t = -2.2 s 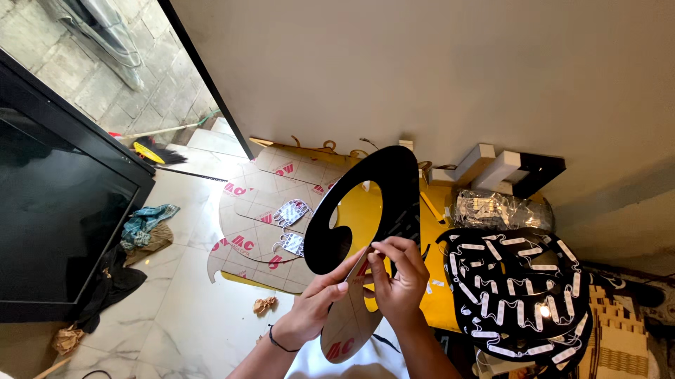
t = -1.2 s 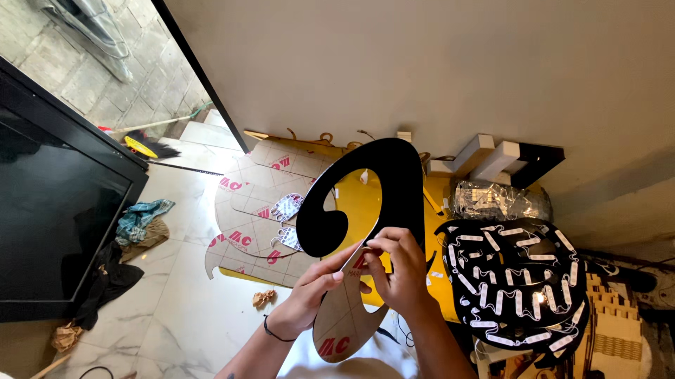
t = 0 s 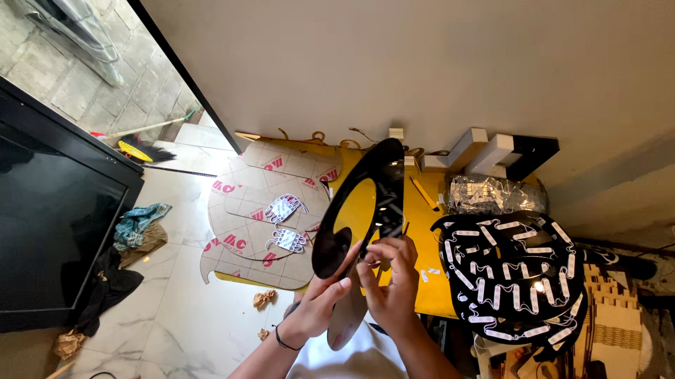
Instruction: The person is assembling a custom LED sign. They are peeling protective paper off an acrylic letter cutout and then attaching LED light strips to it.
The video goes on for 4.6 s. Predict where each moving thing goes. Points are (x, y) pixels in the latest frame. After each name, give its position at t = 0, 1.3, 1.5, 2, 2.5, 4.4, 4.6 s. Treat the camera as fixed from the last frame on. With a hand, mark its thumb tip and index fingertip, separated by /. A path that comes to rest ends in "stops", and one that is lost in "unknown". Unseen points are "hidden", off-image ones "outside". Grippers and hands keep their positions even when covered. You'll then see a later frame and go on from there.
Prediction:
black acrylic letter a: (371, 236) (372, 230) (365, 228) (358, 219) (375, 218) (313, 195) (325, 198)
brown protective paper strip: (350, 311) (358, 288) (352, 280) (339, 259) (350, 243) hidden (493, 340)
curved brown protective paper piece: hidden hidden hidden hidden (311, 275) (252, 222) (254, 224)
left hand: (348, 279)/(359, 244) (320, 320)/(373, 249) (341, 322)/(360, 249) (320, 303)/(344, 259) (297, 296)/(327, 277) (235, 242)/(264, 215) (236, 245)/(272, 222)
right hand: (362, 263)/(369, 251) (380, 234)/(381, 239) (371, 225)/(375, 231) (359, 231)/(359, 236) (355, 273)/(364, 276) unknown

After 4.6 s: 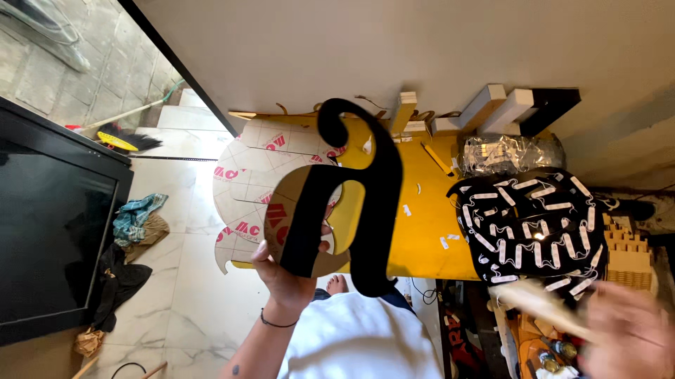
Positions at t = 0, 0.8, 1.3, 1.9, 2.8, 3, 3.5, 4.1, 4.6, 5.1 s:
black acrylic letter a: (353, 177) (360, 175) (356, 174) (367, 183) (367, 201) (359, 217) (330, 273) (340, 267) (350, 237) (353, 231)
curved brown protective paper piece: (280, 214) (300, 236) (297, 231) (310, 230) (317, 207) (361, 207) hidden hidden (362, 219) (361, 217)
small brown protective paper scrap: (332, 261) (353, 267) (351, 267) (357, 277) hidden hidden hidden hidden hidden hidden
left hand: (265, 239)/(298, 209) (289, 273)/(315, 220) (289, 268)/(316, 220) (297, 264)/(338, 242) (297, 230)/(332, 213) (325, 229)/(351, 223) (337, 247)/(348, 252) (341, 240)/(354, 246) (340, 235)/(363, 233) (338, 239)/(365, 228)
right hand: (591, 306)/(597, 286) (371, 259)/(370, 270) (370, 267)/(366, 271) (363, 282)/(361, 288) (388, 274)/(388, 269) (333, 257)/(325, 244) (315, 269)/(311, 256) (327, 254)/(325, 244) (333, 261)/(338, 251) (341, 254)/(345, 251)

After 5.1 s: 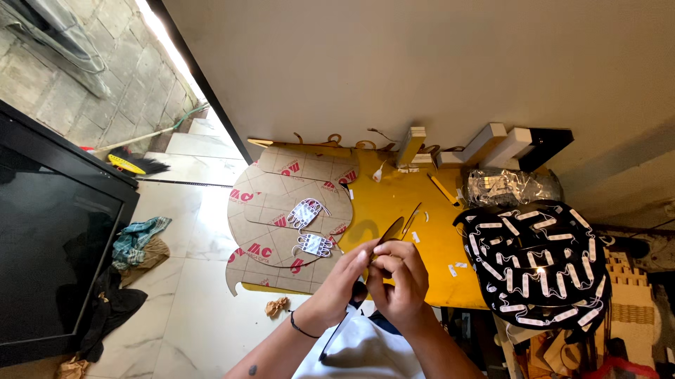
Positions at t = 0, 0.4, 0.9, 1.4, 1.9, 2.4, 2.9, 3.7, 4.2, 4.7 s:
black acrylic letter a: (376, 248) (373, 247) (372, 245) (363, 246) (373, 240) (318, 218) (389, 242) (399, 232) stops
yellow utility knife: (443, 189) (443, 189) (443, 189) (443, 189) (443, 189) (443, 189) (443, 189) (443, 189) (434, 189) (463, 177)
curved brown protective paper piece: (390, 232) (381, 233) (376, 232) (387, 229) (410, 222) hidden hidden hidden hidden hidden
left hand: (368, 251)/(390, 245) (363, 259)/(376, 243) (363, 261)/(378, 242) (344, 250)/(367, 245) (334, 248)/(359, 250) (245, 240)/(271, 218) (326, 243)/(334, 246) (366, 300)/(372, 309) (328, 346)/(328, 349) (330, 347)/(330, 346)
right hand: (374, 264)/(377, 262) (390, 254)/(387, 255) (368, 251)/(370, 247) (404, 235)/(400, 239) (432, 232)/(431, 232) (477, 339)/(484, 338) unknown

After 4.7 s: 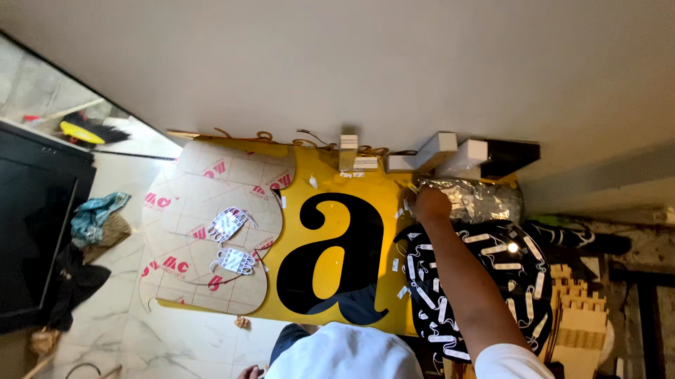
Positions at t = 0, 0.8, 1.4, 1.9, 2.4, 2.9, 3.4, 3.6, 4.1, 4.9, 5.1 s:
yellow utility knife: (408, 187) (399, 191) (355, 208) (333, 275) (390, 311) (378, 290) (284, 293) (277, 285) (275, 284) (275, 296) (278, 287)
long strip of white LED modules: hidden hidden (398, 202) (342, 236) (324, 295) (319, 275) (311, 273) (311, 276) (314, 271) stops
left hand: (258, 355)/(260, 353) (259, 349)/(262, 348) (254, 342)/(257, 340) (281, 282)/(287, 276) (279, 278)/(287, 273) (279, 291)/(282, 292) (251, 300)/(256, 284) (251, 295)/(258, 278) (267, 272)/(278, 266) stops
right hand: (412, 197)/(420, 196) (414, 201)/(414, 206) (362, 213)/(368, 215) (336, 273)/(338, 272) (370, 307)/(365, 308) (365, 290)/(364, 293) (278, 306)/(286, 300) (273, 294)/(281, 298) (266, 294)/(275, 294) (269, 309)/(279, 303) (270, 299)/(280, 294)

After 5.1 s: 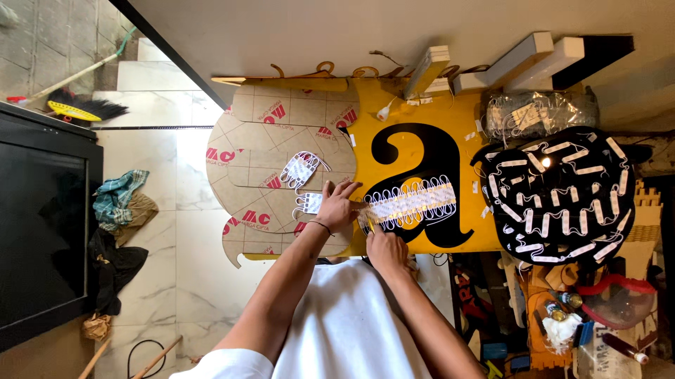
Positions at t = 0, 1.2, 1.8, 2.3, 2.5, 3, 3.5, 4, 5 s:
yellow utility knife: (371, 225) (377, 219) (377, 220) (384, 218) (383, 216) (390, 222) (387, 219) (391, 217) (395, 224)
left hand: (358, 214)/(367, 207) (361, 207)/(369, 204) (368, 209)/(370, 205) (371, 211)/(377, 203) (372, 210)/(377, 204) (373, 211)/(378, 204) (377, 213)/(380, 205) (379, 210)/(383, 200) (381, 210)/(382, 200)
right hand: (369, 237)/(374, 232) (374, 230)/(377, 227) (377, 232)/(379, 233) (381, 232)/(385, 227) (380, 229)/(382, 225) (390, 234)/(393, 229) (385, 234)/(388, 231) (392, 229)/(394, 225) (393, 238)/(396, 237)

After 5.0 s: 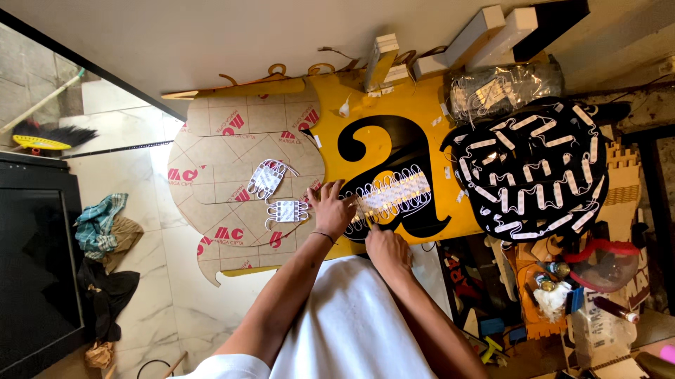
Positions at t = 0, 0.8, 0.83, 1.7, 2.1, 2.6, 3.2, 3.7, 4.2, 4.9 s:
yellow utility knife: (369, 222) (371, 211) (371, 211) (376, 214) (380, 209) (385, 215) (385, 207) (389, 206) (401, 211) (396, 199)
left hand: (353, 209)/(354, 199) (360, 207)/(362, 195) (360, 207)/(363, 195) (363, 205)/(366, 193) (365, 204)/(369, 191) (368, 205)/(371, 192) (372, 205)/(375, 190) (376, 203)/(379, 187) (380, 200)/(381, 186) (386, 199)/(386, 183)
right hand: (369, 237)/(372, 234) (371, 224)/(373, 218) (371, 225)/(373, 219) (376, 226)/(378, 220) (380, 221)/(382, 217) (385, 229)/(386, 225) (383, 221)/(384, 218) (388, 217)/(389, 215) (401, 224)/(401, 220) (397, 214)/(398, 212)

